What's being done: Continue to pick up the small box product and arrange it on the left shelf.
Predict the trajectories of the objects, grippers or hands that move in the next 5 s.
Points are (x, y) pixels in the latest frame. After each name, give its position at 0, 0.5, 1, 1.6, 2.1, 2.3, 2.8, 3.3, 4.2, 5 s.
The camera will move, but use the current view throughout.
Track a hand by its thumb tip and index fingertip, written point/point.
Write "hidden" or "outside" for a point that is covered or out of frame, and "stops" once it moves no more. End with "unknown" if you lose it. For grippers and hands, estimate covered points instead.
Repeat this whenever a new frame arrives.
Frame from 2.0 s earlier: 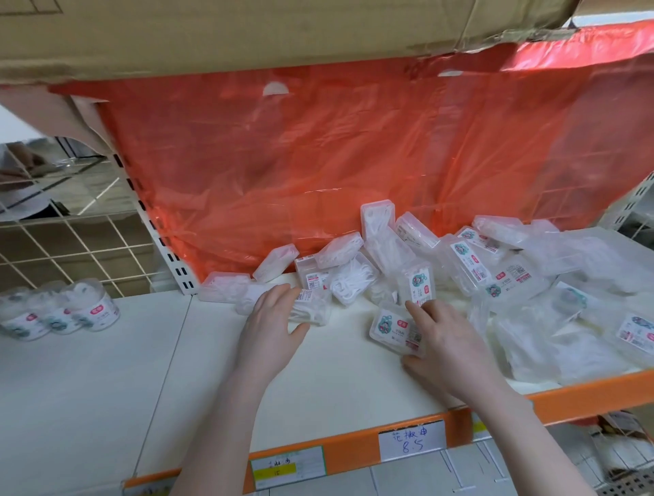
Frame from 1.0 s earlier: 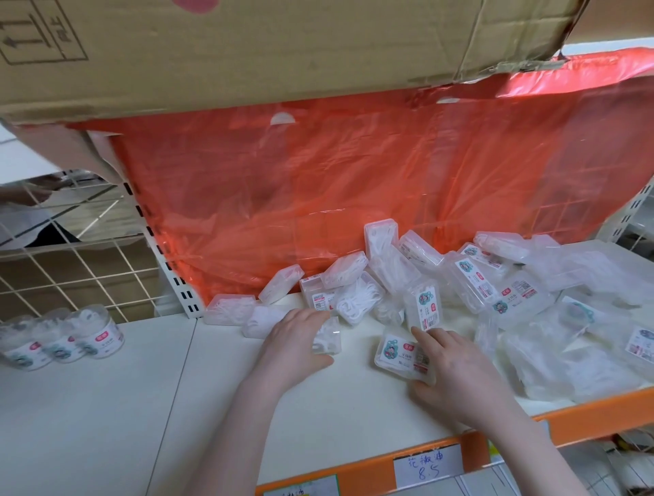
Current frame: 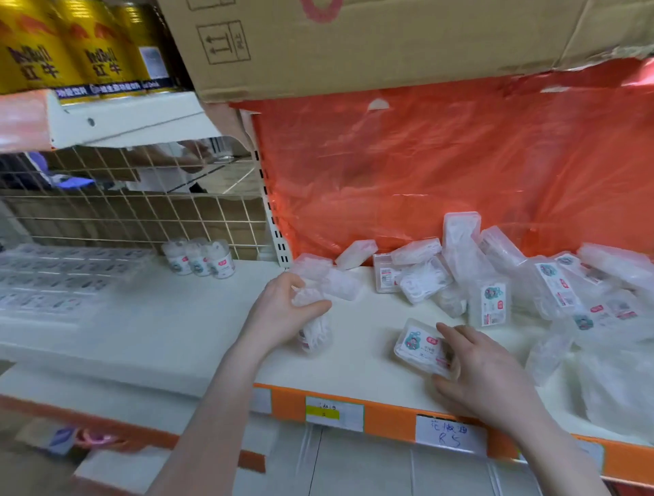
round clear floss pick jar: (312, 321) (216, 339) (125, 314) (146, 298) (136, 302) (138, 301) (149, 287) (160, 278) (167, 272) (168, 273)
small clear floss pick box: (425, 349) (339, 347) (198, 322) (199, 300) (200, 302) (196, 298) (197, 298) (199, 298) (202, 295) (204, 296)
left hand: (329, 300)/(307, 287) (228, 315)/(206, 312) (127, 290)/(114, 286) (152, 276)/(133, 271) (126, 294)/(147, 259) (123, 296)/(148, 275) (147, 276)/(150, 261) (159, 261)/(146, 257) (168, 252)/(154, 250) (167, 260)/(155, 252)
right hand: (438, 391)/(438, 334) (344, 374)/(348, 317) (193, 335)/(211, 292) (194, 314)/(210, 274) (195, 314)/(213, 277) (191, 310)/(210, 274) (190, 311)/(210, 275) (191, 310)/(211, 273) (194, 306)/(214, 269) (196, 307)/(217, 273)

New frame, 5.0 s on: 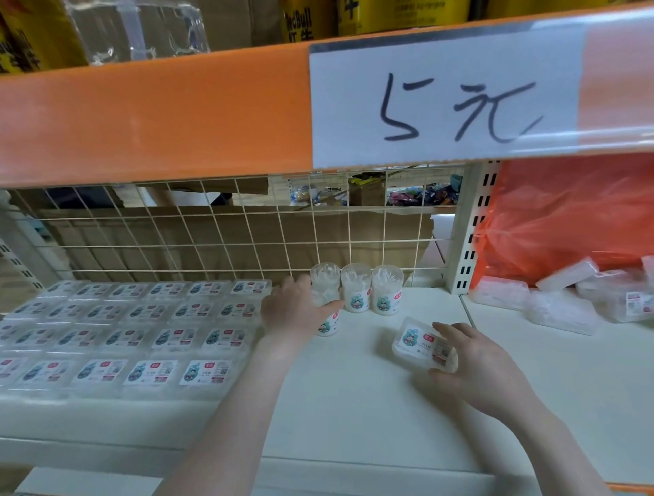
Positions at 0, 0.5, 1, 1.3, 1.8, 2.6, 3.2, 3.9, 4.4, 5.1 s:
small clear floss pick box: (424, 346) (401, 334) (300, 383) (186, 409) (79, 398) outside outside outside outside outside
left hand: (341, 297)/(307, 286) (273, 322)/(263, 320) (129, 391)/(118, 374) (19, 426)/(13, 405) outside outside outside outside outside (11, 416)/(24, 391)
right hand: (424, 364)/(428, 311) (403, 354)/(401, 299) (307, 403)/(302, 341) (192, 435)/(204, 366) (81, 422)/(97, 357) outside outside outside outside (183, 476)/(189, 454)

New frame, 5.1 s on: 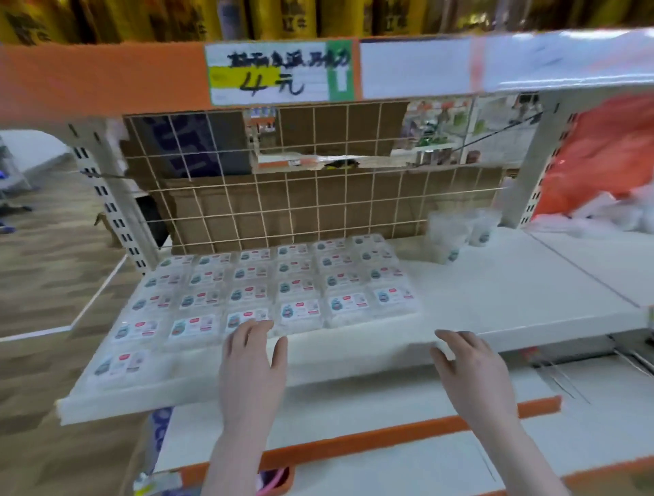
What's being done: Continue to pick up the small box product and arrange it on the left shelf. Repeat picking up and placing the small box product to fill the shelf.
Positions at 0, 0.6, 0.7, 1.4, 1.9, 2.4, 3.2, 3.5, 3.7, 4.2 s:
small clear floss pick box: hidden (596, 229) (596, 229) (596, 229) (596, 229) (592, 231) (630, 236) (636, 236) (630, 236) (648, 239)
left hand: (278, 342)/(270, 325) (516, 294)/(496, 276) (531, 285)/(513, 268) (590, 228)/(573, 216) (603, 243)/(582, 233) (590, 243)/(569, 233) (580, 243)/(562, 233) (579, 241)/(562, 231) (575, 239)/(559, 229) (583, 223)/(573, 208)
right hand: (436, 355)/(440, 338) (653, 342)/outside outside outside (651, 244)/(643, 234) (608, 246)/(600, 228) (640, 229)/(628, 226) (644, 226)/(634, 223) (642, 241)/(626, 223) outside/(647, 225)

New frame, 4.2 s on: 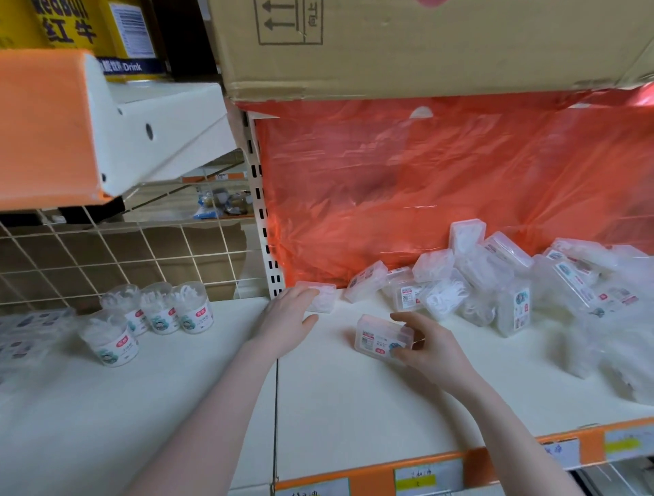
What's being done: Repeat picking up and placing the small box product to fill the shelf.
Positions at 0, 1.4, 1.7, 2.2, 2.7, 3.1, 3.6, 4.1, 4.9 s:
small clear floss pick box: (383, 339) (411, 341) (420, 348) (409, 345) (356, 372) (96, 468) outside outside outside
small clear floss pick box: (317, 298) (308, 316) (286, 337) (264, 369) (196, 406) outside outside outside outside
left hand: (316, 308)/(318, 283) (312, 320)/(312, 298) (294, 343)/(293, 316) (278, 377)/(274, 347) (201, 429)/(201, 398) outside outside outside outside
right hand: (395, 352)/(387, 318) (419, 348)/(420, 329) (409, 345)/(410, 317) (398, 361)/(399, 340) (353, 386)/(352, 358) (116, 468)/(126, 404) outside outside outside

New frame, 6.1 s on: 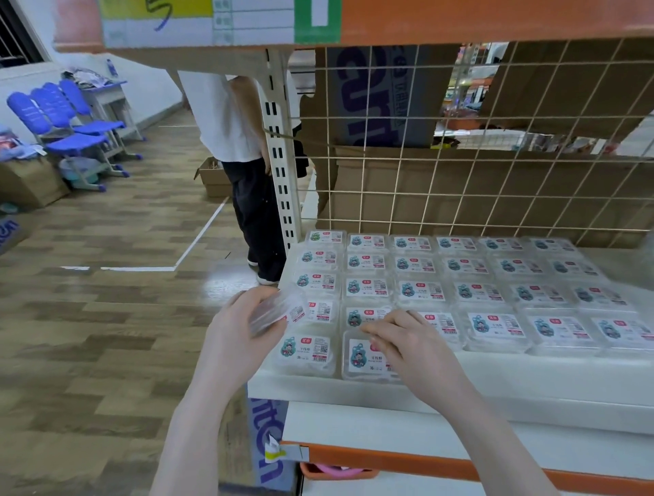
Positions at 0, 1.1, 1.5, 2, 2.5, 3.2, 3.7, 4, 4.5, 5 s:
small clear floss pick box: (278, 311) (289, 317) (355, 316) (466, 343) (464, 354) (467, 365) (465, 367) (468, 368) (467, 365) (477, 363)
left hand: (283, 321)/(281, 291) (294, 326)/(290, 297) (353, 324)/(356, 294) (448, 343)/(454, 316) (444, 332)/(448, 309) (447, 327)/(454, 319) (444, 329)/(447, 324) (449, 323)/(448, 327) (480, 374)/(453, 315) (484, 371)/(467, 314)
right hand: (374, 336)/(364, 331) (398, 343)/(388, 334) (479, 340)/(468, 334) (539, 337)/(533, 330) (531, 324)/(526, 316) (523, 332)/(525, 315) (519, 334)/(520, 320) (519, 335)/(518, 321) (523, 334)/(524, 318) (525, 337)/(527, 320)

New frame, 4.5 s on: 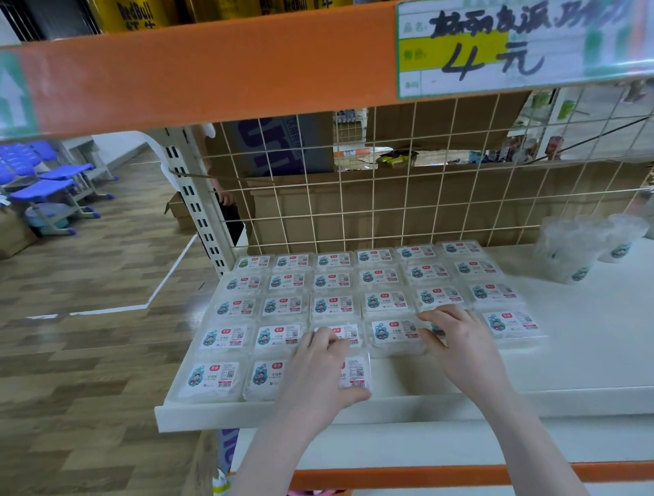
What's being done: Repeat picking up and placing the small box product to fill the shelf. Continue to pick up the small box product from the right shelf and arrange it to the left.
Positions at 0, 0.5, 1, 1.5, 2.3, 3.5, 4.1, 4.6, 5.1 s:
small clear floss pick box: (344, 373) (346, 370) (346, 374) (347, 369) (345, 374) (377, 400) hidden hidden hidden
left hand: (372, 380)/(353, 326) (370, 377)/(361, 324) (371, 382)/(361, 335) (369, 379)/(361, 328) (372, 380)/(357, 333) (572, 391)/(537, 349) outside outside outside
right hand: (424, 336)/(423, 321) (426, 339)/(424, 322) (428, 340)/(426, 323) (429, 341)/(426, 324) (447, 338)/(443, 323) outside outside outside outside

